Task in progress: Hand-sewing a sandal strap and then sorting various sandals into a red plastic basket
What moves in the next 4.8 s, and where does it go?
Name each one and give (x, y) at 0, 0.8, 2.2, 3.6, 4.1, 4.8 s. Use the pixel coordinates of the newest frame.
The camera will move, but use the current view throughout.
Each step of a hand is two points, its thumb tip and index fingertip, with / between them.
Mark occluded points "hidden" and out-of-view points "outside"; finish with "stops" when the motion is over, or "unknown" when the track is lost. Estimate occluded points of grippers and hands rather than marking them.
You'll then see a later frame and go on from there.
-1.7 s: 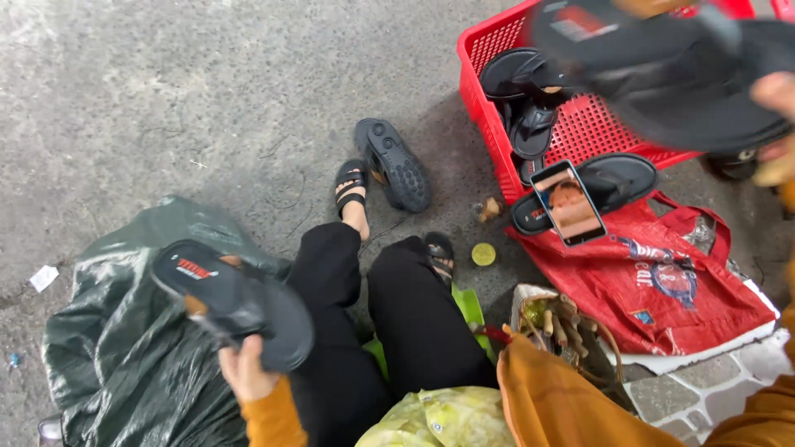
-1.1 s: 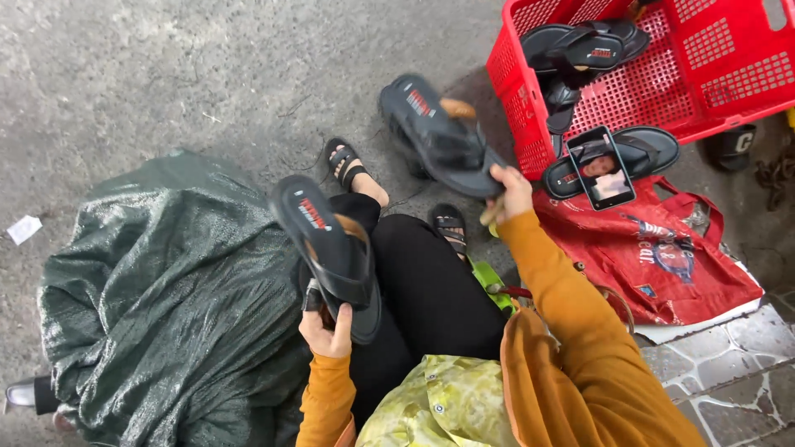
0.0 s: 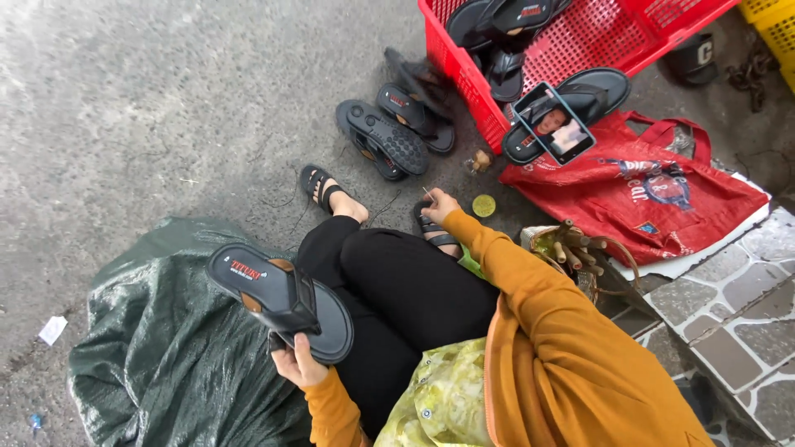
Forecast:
black flip-flop with tan-lined strap: (281, 302) (361, 327) (364, 312) (347, 310) (348, 317) (360, 310)
wooden-handled sewing awl: (430, 197) (436, 236) (393, 310) hidden hidden hidden
left hand: (299, 339)/(287, 324) (377, 377)/(356, 353) (397, 378)/(359, 341) (378, 394)/(339, 361) (387, 404)/(348, 368) (384, 411)/(360, 393)
right hand: (426, 212)/(427, 198) (438, 241)/(432, 221) (381, 327)/(370, 307) (384, 384)/(357, 384) (394, 385)/(359, 389) (402, 386)/(385, 373)

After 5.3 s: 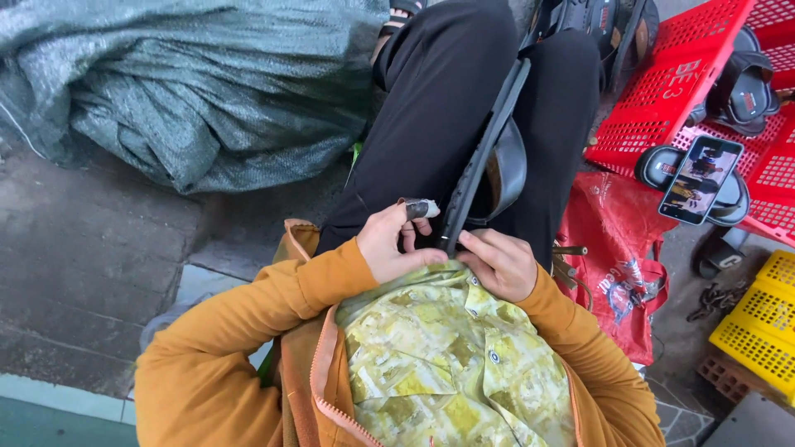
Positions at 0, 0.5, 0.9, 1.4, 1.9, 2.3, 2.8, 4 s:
black flip-flop with tan-lined strap: (488, 159) (480, 155) (472, 154) (462, 155) (446, 146) (476, 162) (486, 171) (540, 158)
wooden-handled sewing awl: hidden hidden hidden (540, 242) (643, 220) hidden hidden (588, 194)
left hand: (442, 259)/(434, 211) (397, 219)/(408, 203) (439, 276)/(422, 192) (427, 253)/(426, 177) (411, 232)/(414, 194) (452, 172)/(448, 109) (480, 196)/(482, 128) (527, 183)/(521, 170)
right hand: (460, 254)/(456, 232) (456, 251)/(451, 228) (456, 251)/(446, 226) (534, 261)/(537, 214) (630, 238)/(649, 217) (579, 209)/(584, 206) (560, 211)/(559, 203) (599, 208)/(592, 182)

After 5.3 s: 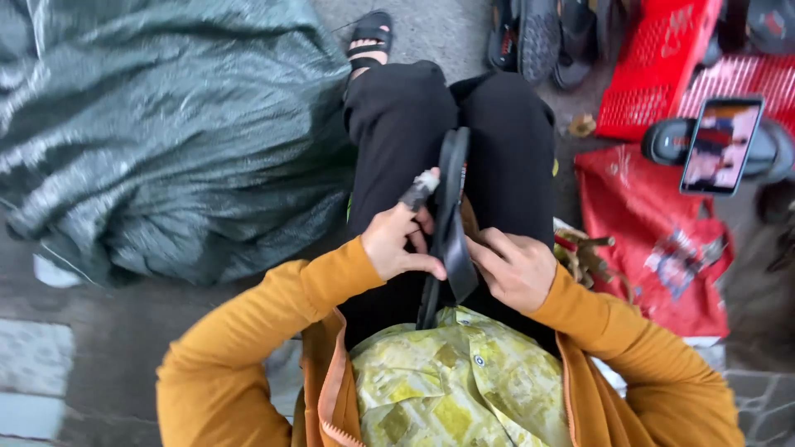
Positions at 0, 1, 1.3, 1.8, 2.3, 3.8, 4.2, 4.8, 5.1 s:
black flip-flop with tan-lined strap: (447, 227) (452, 212) (452, 212) (468, 219) (453, 216) (431, 202) (431, 202) (439, 198) (445, 201)
wooden-handled sewing awl: hidden (496, 246) (518, 244) (463, 232) (458, 232) (580, 228) (557, 228) (523, 228) (500, 242)
left hand: (453, 276)/(432, 218) (408, 328)/(428, 289) (396, 309)/(416, 283) (385, 240)/(384, 233) (395, 246)/(394, 210) unknown
right hand: (476, 255)/(458, 235) (471, 305)/(459, 289) (496, 280)/(500, 270) (472, 250)/(467, 227) (466, 239)/(455, 225) (583, 235)/(580, 224) (610, 243)/(609, 215) (515, 245)/(520, 199) (488, 257)/(490, 213)

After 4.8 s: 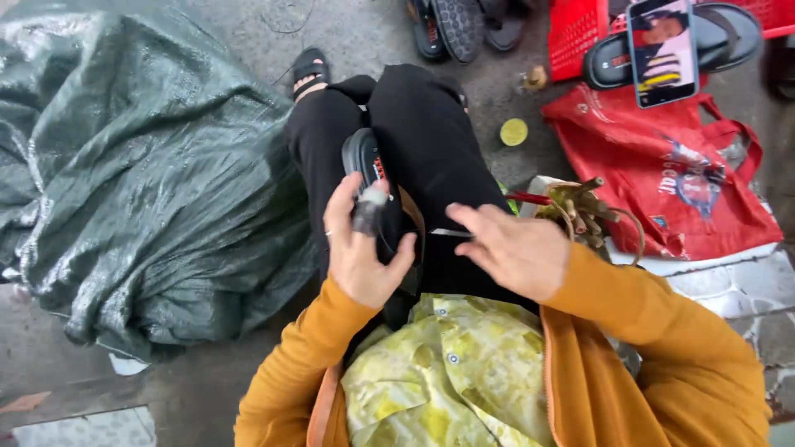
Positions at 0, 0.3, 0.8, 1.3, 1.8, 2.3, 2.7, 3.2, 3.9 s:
black flip-flop with tan-lined strap: (388, 226) (389, 229) (399, 223) (397, 225) (412, 239) (427, 237) (420, 238) (404, 235) (399, 227)
wooden-handled sewing awl: (462, 235) (445, 255) (442, 230) (414, 232) hidden hidden hidden hidden (430, 244)
left hand: (414, 230)/(383, 185) (426, 248)/(380, 193) (401, 250)/(356, 191) (371, 258)/(372, 227) (400, 277)/(376, 206) (391, 282)/(362, 283) (395, 269)/(383, 238) (395, 268)/(387, 259) (382, 284)/(381, 276)
right hand: (461, 253)/(450, 208) (438, 272)/(428, 231) (454, 244)/(433, 211) (425, 233)/(387, 220) (438, 253)/(408, 242) (423, 254)/(409, 247) (420, 255)/(403, 248) (490, 256)/(446, 250) (437, 250)/(444, 251)

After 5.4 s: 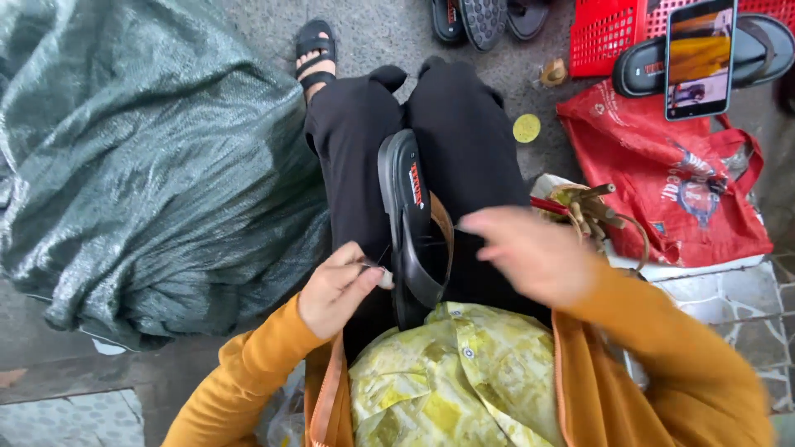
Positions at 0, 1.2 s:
wooden-handled sewing awl: (472, 230) (438, 247)
left hand: (380, 274)/(383, 287) (391, 272)/(395, 214)
right hand: (495, 250)/(474, 223) (458, 254)/(425, 235)

